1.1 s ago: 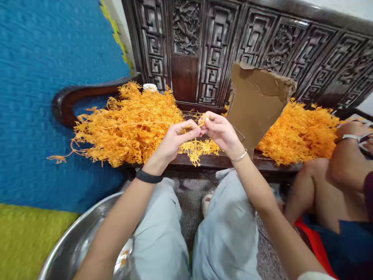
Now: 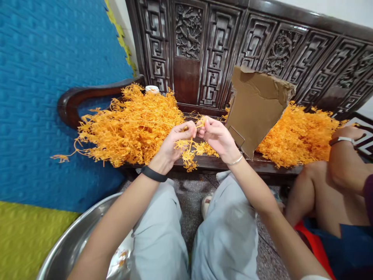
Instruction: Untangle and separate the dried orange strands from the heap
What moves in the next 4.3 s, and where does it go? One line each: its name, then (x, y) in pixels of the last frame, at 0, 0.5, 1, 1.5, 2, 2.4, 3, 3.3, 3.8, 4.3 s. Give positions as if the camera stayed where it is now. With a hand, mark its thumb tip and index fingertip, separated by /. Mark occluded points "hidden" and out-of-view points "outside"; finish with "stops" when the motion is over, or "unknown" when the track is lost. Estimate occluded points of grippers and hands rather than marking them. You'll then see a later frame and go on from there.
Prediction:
long branching dried orange stem: (189, 142) (196, 151) (201, 141) (198, 139) (165, 124) (164, 122) (177, 120) (185, 123) (184, 130) (185, 134)
left hand: (198, 131)/(192, 137) (204, 132)/(196, 146) (203, 134)/(207, 140) (203, 136)/(204, 138) (191, 123)/(196, 124) (193, 119)/(198, 121) (195, 120)/(199, 123) (199, 126)/(203, 129) (189, 128)/(192, 130) (186, 129)/(189, 132)
right hand: (200, 123)/(205, 127) (218, 108)/(220, 112) (211, 122)/(214, 120) (214, 141)/(215, 140) (192, 177)/(180, 172) (149, 181)/(147, 168) (160, 169)/(160, 154) (164, 165)/(161, 146) (230, 172)/(215, 171) (198, 141)/(199, 138)

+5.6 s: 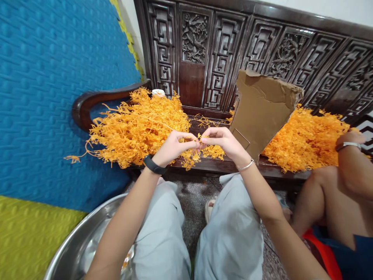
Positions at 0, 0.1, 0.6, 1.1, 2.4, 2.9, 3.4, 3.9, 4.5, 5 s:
long branching dried orange stem: (191, 145) (191, 148) (192, 148) (180, 152) (185, 136) (185, 141) (184, 144) (187, 145) (185, 162) (184, 153)
small orange sprig: hidden hidden hidden hidden hidden hidden hidden hidden (205, 150) (218, 121)
left hand: (201, 144)/(200, 151) (201, 143)/(201, 149) (199, 135)/(197, 141) (182, 124)/(174, 140) (195, 133)/(185, 134) (199, 137)/(184, 138) (201, 138)/(199, 140) (206, 142)/(203, 150) (198, 152)/(191, 158) (198, 138)/(194, 141)
right hand: (200, 141)/(202, 142) (202, 140)/(203, 142) (205, 132)/(208, 136) (227, 123)/(225, 130) (202, 134)/(201, 127) (200, 135)/(203, 133) (200, 137)/(202, 130) (201, 142)/(205, 143) (214, 146)/(214, 145) (215, 125)/(218, 123)

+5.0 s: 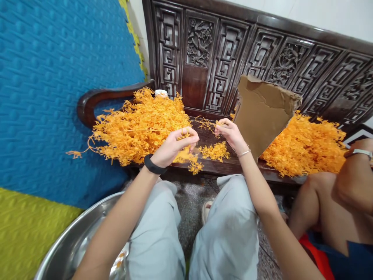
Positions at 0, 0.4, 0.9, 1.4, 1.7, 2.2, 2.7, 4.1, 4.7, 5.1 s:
long branching dried orange stem: (186, 152) (189, 148) (188, 140) (190, 139) (191, 143) (189, 143) (187, 150) (194, 148) (192, 142) (193, 137)
left hand: (200, 139)/(196, 141) (202, 137)/(196, 138) (198, 134)/(190, 133) (199, 136)/(193, 135) (201, 138)/(200, 129) (203, 138)/(200, 135) (200, 143)/(201, 147) (199, 134)/(205, 138) (194, 131)/(201, 129) (198, 131)/(204, 123)
right hand: (217, 127)/(219, 125) (216, 141)/(217, 140) (215, 139)/(215, 138) (202, 135)/(203, 133) (201, 137)/(203, 136) (200, 138)/(201, 139) (201, 136)/(203, 139) (214, 133)/(217, 131) (215, 143)/(213, 141) (203, 144)/(198, 140)

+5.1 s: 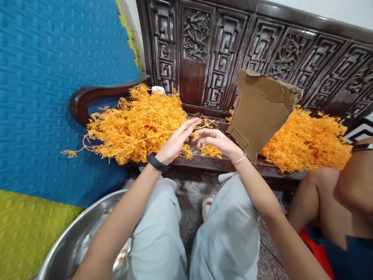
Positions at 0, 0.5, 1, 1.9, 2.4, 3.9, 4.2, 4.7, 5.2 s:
long branching dried orange stem: (189, 134) (200, 131) (203, 141) (188, 152) (190, 162) (193, 185) (190, 168) (190, 164) (192, 159)
left hand: (194, 128)/(200, 120) (202, 133)/(199, 119) (203, 137)/(197, 116) (203, 137)/(199, 132) (203, 137)/(197, 140) (196, 144)/(190, 155) (203, 138)/(204, 145) (205, 139)/(203, 141) (200, 133)/(199, 135)
right hand: (200, 142)/(194, 137) (207, 127)/(205, 123) (205, 138)/(199, 131) (200, 141)/(198, 134) (201, 136)/(203, 134) (236, 125)/(232, 130) (213, 130)/(215, 125) (214, 139)/(213, 131) (198, 151)/(198, 154)

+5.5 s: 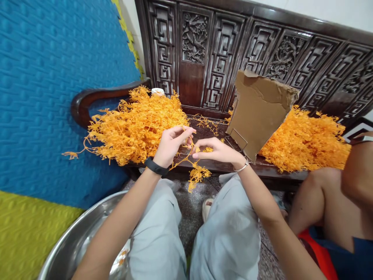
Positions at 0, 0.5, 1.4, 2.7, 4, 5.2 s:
long branching dried orange stem: (193, 162) (206, 142) (223, 132) (194, 127) (196, 131) (196, 140)
left hand: (196, 131)/(196, 134) (186, 126)/(187, 124) (199, 129)/(229, 156) (195, 131)/(194, 129) (201, 138)/(197, 143) (196, 134)/(198, 139)
right hand: (192, 159)/(195, 159) (204, 136)/(204, 138) (224, 119)/(221, 120) (215, 126)/(210, 122) (198, 142)/(202, 139) (202, 141)/(204, 140)

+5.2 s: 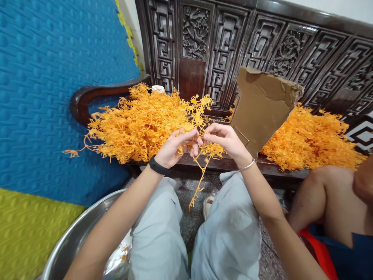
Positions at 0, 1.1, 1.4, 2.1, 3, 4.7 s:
long branching dried orange stem: (198, 138) (190, 142) (179, 145) (196, 141) (198, 137) (200, 151)
small orange sprig: hidden (204, 133) (225, 120) hidden hidden hidden
left hand: (198, 132)/(199, 137) (189, 128)/(183, 144) (160, 117)/(167, 142) (199, 137)/(198, 146) (204, 133)/(200, 140) (207, 132)/(194, 147)
right hand: (203, 139)/(206, 138) (205, 134)/(209, 136) (227, 116)/(225, 127) (222, 140)/(223, 140) (219, 142)/(219, 141) (221, 136)/(223, 131)

